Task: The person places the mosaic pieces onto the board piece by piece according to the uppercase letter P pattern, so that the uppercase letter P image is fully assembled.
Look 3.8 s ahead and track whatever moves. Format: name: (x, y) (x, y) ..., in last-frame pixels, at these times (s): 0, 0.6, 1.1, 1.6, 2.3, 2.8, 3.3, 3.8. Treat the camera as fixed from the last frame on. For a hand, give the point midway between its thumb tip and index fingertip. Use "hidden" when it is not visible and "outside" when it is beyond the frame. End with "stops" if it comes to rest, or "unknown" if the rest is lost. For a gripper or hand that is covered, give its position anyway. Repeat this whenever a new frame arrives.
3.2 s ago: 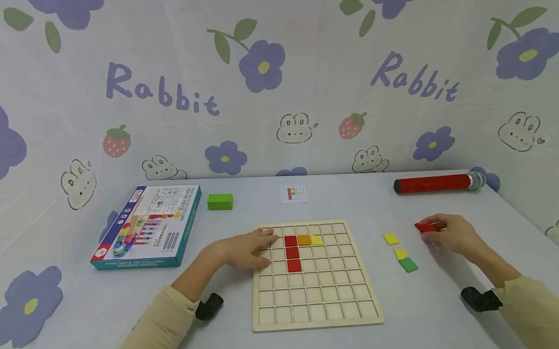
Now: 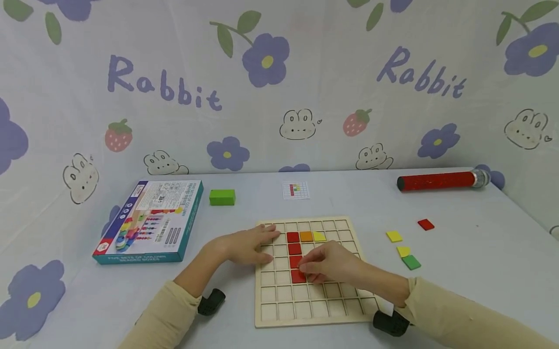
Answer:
red square tile: (425, 224) (425, 224) (425, 224) (425, 224) (426, 221) (434, 213) (413, 216) (379, 232)
right hand: (302, 258) (337, 230) (394, 201) (416, 202) (413, 215) (421, 210) (404, 208) (373, 221)

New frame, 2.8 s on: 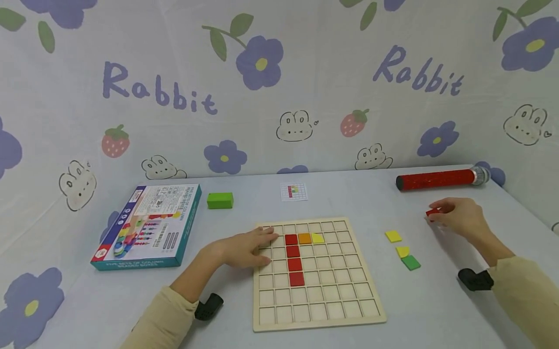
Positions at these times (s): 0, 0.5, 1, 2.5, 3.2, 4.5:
red square tile: (433, 212) (411, 216) (378, 232) (306, 290) (299, 293) (299, 294)
right hand: (421, 210) (403, 207) (372, 221) (308, 275) (303, 277) (381, 238)

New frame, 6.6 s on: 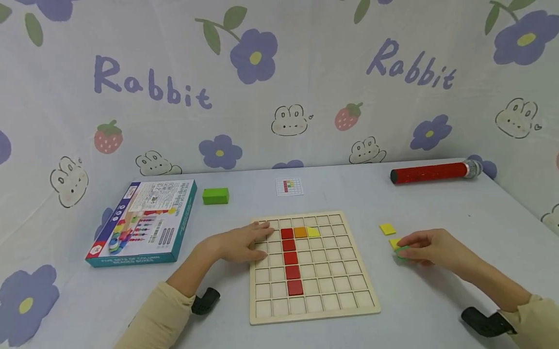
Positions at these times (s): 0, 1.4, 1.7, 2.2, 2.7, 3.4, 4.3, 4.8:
green square tile: (400, 255) (327, 251) (316, 253) (308, 254) (305, 256) stops
right hand: (391, 244) (326, 240) (317, 241) (309, 243) (307, 242) (326, 229) (379, 220) (385, 235)

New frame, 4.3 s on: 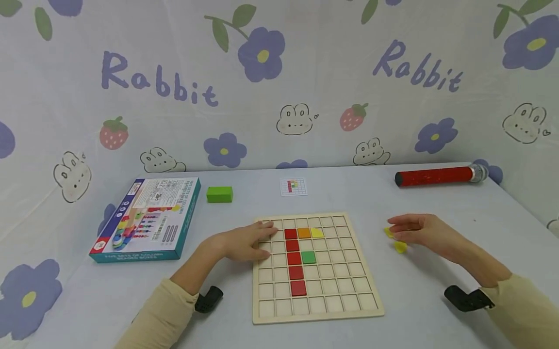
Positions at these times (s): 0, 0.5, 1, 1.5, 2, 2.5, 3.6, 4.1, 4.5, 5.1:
yellow quarter-circle tile: (400, 247) (401, 248) (399, 243) (384, 237) (352, 245) (330, 250) (322, 255) stops
right hand: (384, 222) (389, 236) (389, 235) (378, 229) (348, 235) (327, 240) (324, 241) (336, 230) (360, 206) (379, 212)

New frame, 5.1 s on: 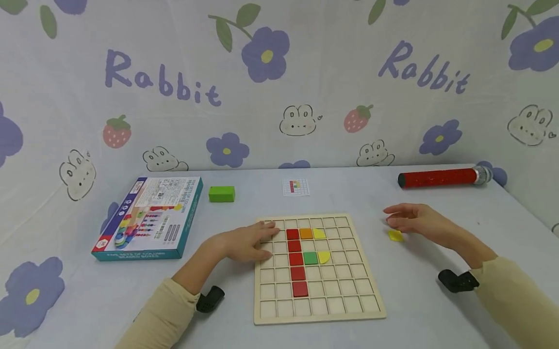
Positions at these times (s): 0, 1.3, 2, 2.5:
yellow square tile: (395, 235) (377, 230) (329, 239) (324, 244)
right hand: (381, 213) (370, 222) (330, 230) (324, 233)

